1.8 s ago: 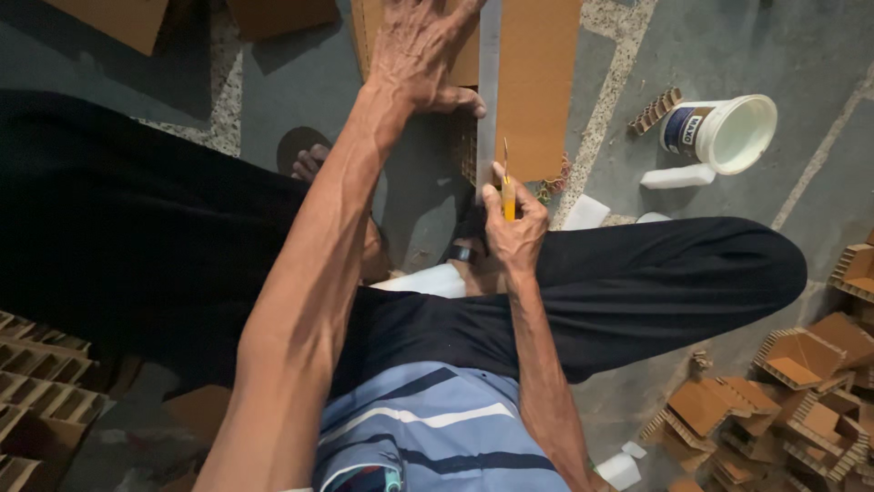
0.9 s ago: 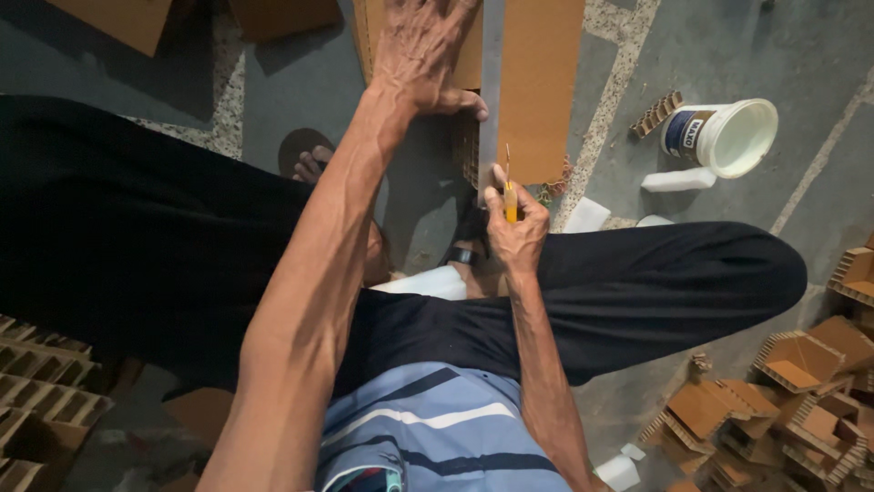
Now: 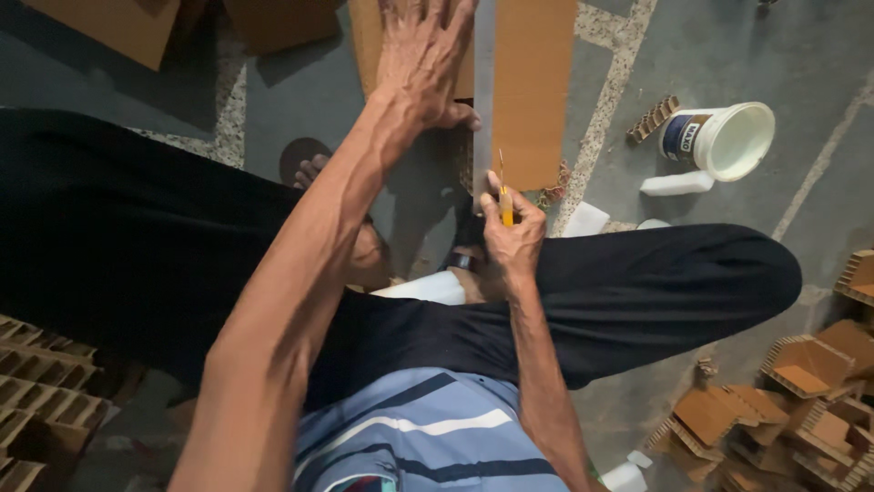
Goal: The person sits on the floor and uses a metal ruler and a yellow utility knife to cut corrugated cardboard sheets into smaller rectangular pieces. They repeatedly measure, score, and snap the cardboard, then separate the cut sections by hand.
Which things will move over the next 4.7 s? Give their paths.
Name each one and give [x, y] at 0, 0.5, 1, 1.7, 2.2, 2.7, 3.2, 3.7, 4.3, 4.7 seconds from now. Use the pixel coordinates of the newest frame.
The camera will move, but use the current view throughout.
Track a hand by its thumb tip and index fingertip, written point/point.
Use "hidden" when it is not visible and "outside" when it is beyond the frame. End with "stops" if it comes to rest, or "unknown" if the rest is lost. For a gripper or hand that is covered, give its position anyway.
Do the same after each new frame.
yellow utility knife: [507, 209] [506, 207] [505, 204] [520, 89] [514, 30] [507, 91] [508, 229] [514, 248] [518, 213] [556, 229]
metal ruler: [483, 93] [484, 91] [486, 88] [482, 73] [477, 47] [482, 42] [486, 66] [490, 69] [502, 85] [557, 82]
left hand: [471, 126]/outside [475, 129]/outside [459, 125]/outside [481, 102]/outside [462, 118]/outside [462, 136]/outside [450, 112]/outside [462, 136]/outside [475, 140]/outside [461, 97]/outside
right hand: [486, 197]/[494, 175] [486, 195]/[493, 172] [487, 193]/[493, 169] [516, 90]/[534, 46] [510, 10]/outside [505, 78]/[500, 41] [499, 218]/[501, 183] [505, 252]/[505, 219] [497, 192]/[508, 199] [540, 197]/[553, 202]

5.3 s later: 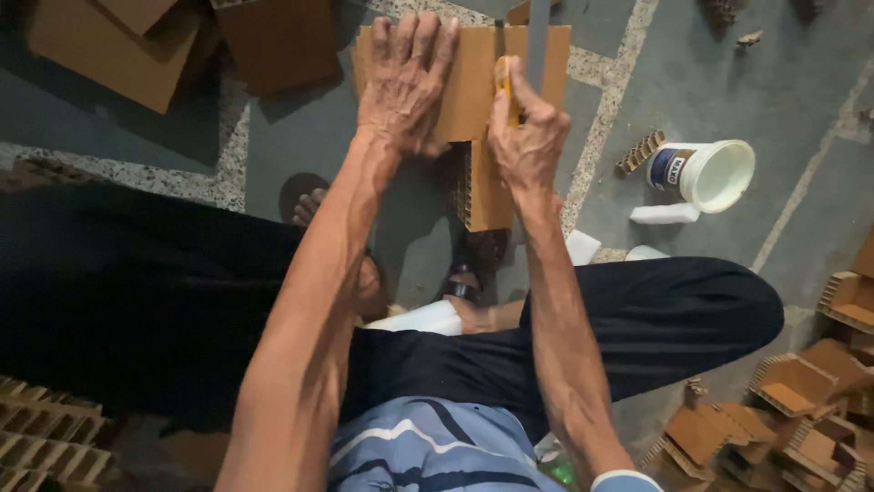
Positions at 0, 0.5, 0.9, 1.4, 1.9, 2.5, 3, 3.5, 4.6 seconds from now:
yellow utility knife: [509, 93] [505, 80] [505, 149] [496, 255] [482, 266] [482, 97] [481, 80] [485, 192] [515, 230]
metal ruler: [535, 82] [535, 82] [535, 82] [535, 82] [535, 82] [535, 82] [535, 82] [535, 82] [531, 109]
L-shaped brown cardboard sheet: [478, 101] [476, 103] [475, 97] [473, 97] [471, 94] [474, 101] [475, 103] [482, 101] [463, 112]
left hand: [431, 141]/[447, 21] [431, 142]/[445, 21] [431, 141]/[441, 22] [434, 133]/[438, 27] [428, 134]/[436, 18] [433, 130]/[441, 17] [435, 133]/[439, 16] [435, 132]/[440, 13] [453, 251]/[459, 128]
right hand: [508, 96]/[514, 60] [507, 78]/[500, 60] [508, 154]/[497, 147] [490, 254]/[491, 225] [477, 255]/[485, 225] [481, 97]/[494, 59] [484, 79]/[479, 61] [483, 198]/[483, 171] [507, 198]/[518, 192]

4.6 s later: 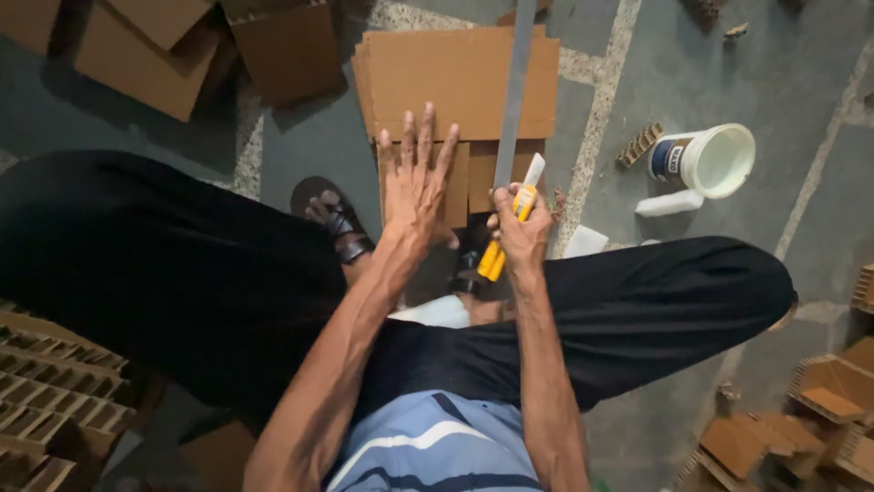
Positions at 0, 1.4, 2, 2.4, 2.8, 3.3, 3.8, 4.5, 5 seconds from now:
yellow utility knife: [511, 223] [479, 148] [515, 164] [498, 173] stops
metal ruler: [513, 98] [515, 73] [518, 74] [485, 93] stops
left hand: [451, 245]/[451, 124] [442, 170]/[451, 116] [465, 149]/[454, 59] [468, 139]/[459, 30] [470, 142]/[464, 27] [469, 144]/[463, 30] [469, 142]/[465, 28] [467, 141]/[480, 44] [472, 129]/[480, 43]
right hand: [502, 191]/[512, 187] [477, 146]/[477, 128] [507, 138]/[525, 132] [486, 148]/[503, 140] [481, 151]/[498, 142] stops

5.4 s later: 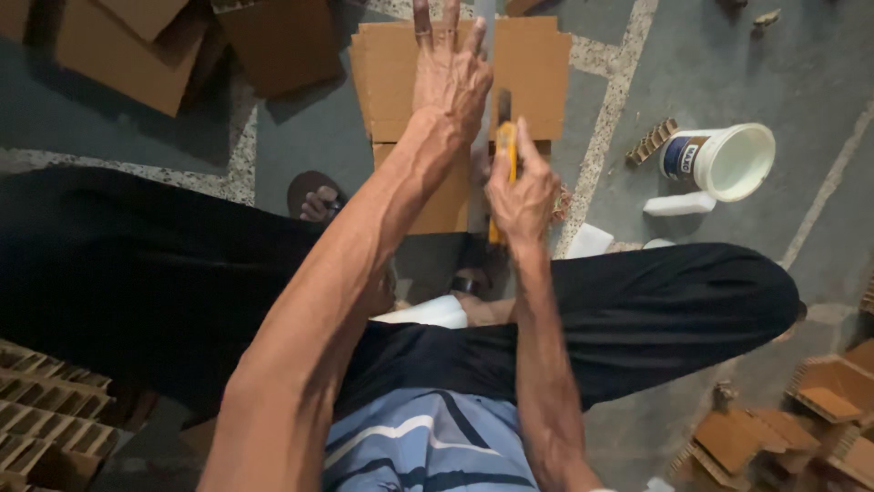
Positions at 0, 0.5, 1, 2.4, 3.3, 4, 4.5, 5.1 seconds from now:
yellow utility knife: [505, 161] [512, 98] [513, 143] [519, 100] [508, 163] [497, 88] [499, 143] [539, 192]
metal ruler: [482, 107] [483, 106] [485, 107] [495, 65] [495, 65] [495, 65] [495, 65] [541, 100]
left hand: [469, 91]/[480, 58] [481, 84]/[487, 53] [477, 108]/[493, 40] [438, 208]/[457, 132] [445, 178]/[455, 128] [446, 171]/[456, 124] [444, 171]/[455, 124] [463, 225]/[409, 130]
right hand: [501, 146]/[519, 116] [509, 76]/[510, 54] [505, 135]/[501, 112] [521, 81]/[531, 59] [500, 148]/[501, 125] [495, 69]/[504, 38] [490, 113]/[489, 98] [525, 166]/[556, 153]

